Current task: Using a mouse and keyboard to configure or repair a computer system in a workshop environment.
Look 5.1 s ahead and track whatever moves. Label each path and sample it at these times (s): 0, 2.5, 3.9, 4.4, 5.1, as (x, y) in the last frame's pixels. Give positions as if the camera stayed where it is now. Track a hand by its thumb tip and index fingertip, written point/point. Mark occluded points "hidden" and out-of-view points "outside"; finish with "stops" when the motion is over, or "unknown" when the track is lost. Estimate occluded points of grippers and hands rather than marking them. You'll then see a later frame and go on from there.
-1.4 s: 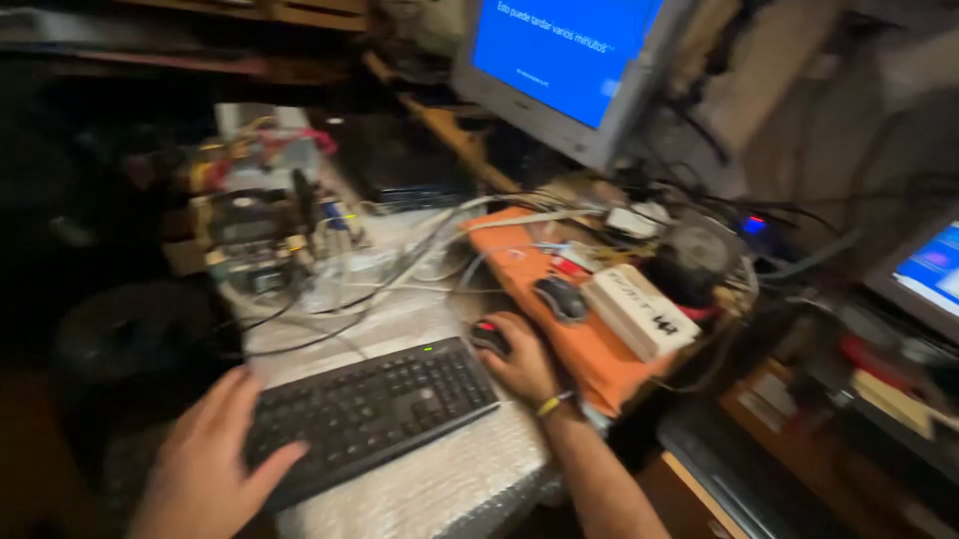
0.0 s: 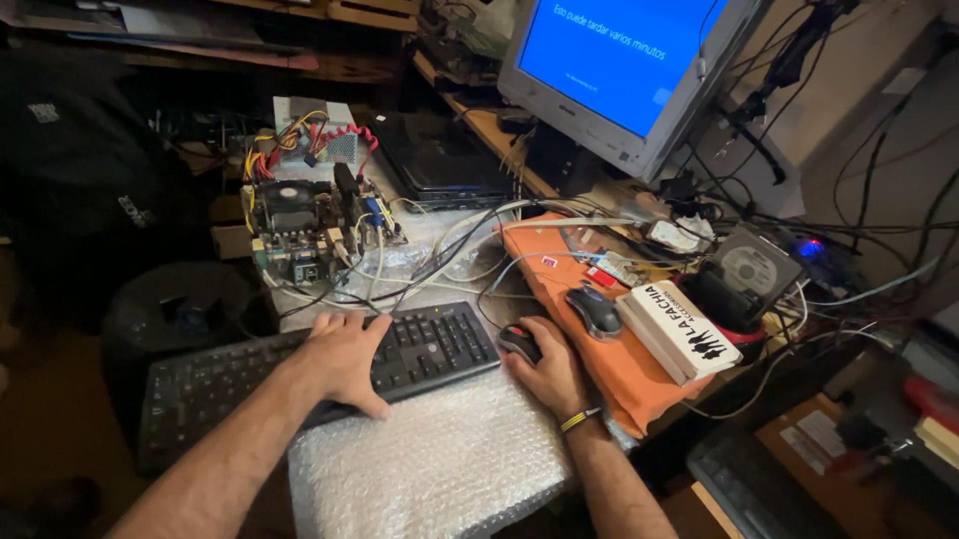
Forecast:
black wired keyboard: (318, 382) hidden (483, 325) stops
black mouse with red scroll wheel: (518, 343) (543, 340) stops
right hand: (512, 356)/(520, 321) (533, 355)/(538, 323) stops

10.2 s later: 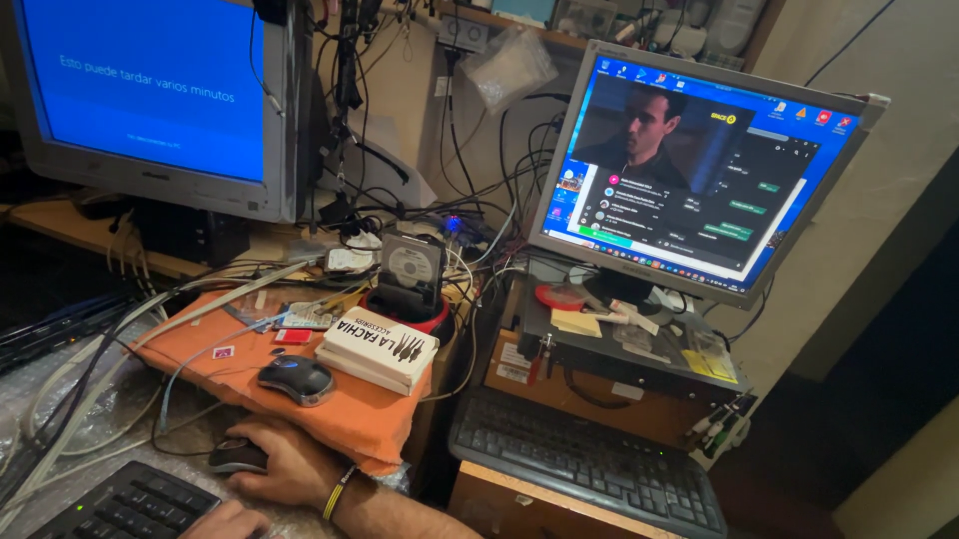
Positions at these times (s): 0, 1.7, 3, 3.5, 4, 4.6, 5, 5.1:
black mouse with red scroll wheel: (237, 457) (233, 457) hidden hidden hidden (155, 495) (206, 477) (201, 478)
left hand: outside/(267, 538) outside/(265, 537) (51, 506)/(36, 477) unknown

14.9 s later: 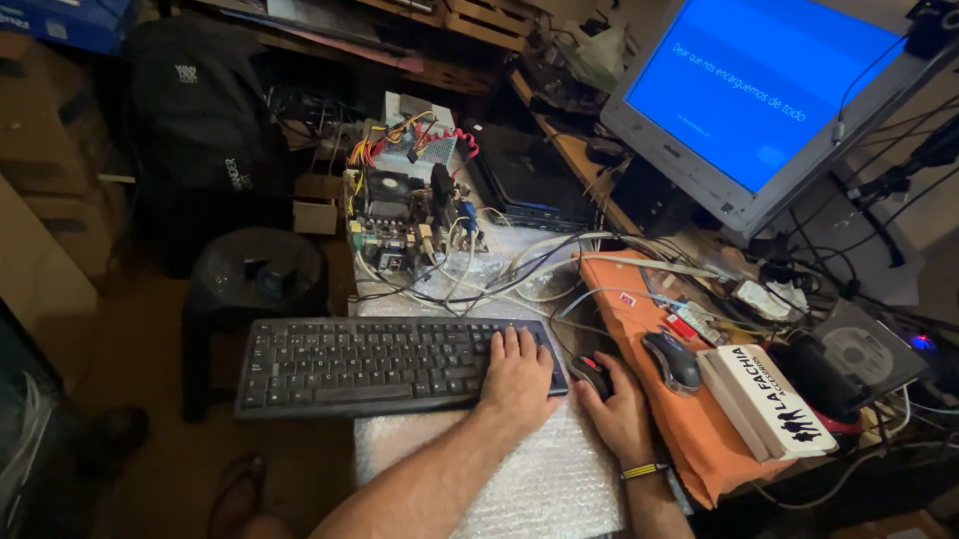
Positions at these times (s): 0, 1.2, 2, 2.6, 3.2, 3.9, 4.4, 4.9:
left hand: (562, 401)/(540, 347) (563, 414)/(559, 362) (567, 415)/(549, 352) (571, 412)/(549, 347) (578, 421)/(557, 363) (567, 404)/(537, 339) (574, 412)/(549, 354) (563, 385)/(528, 326)

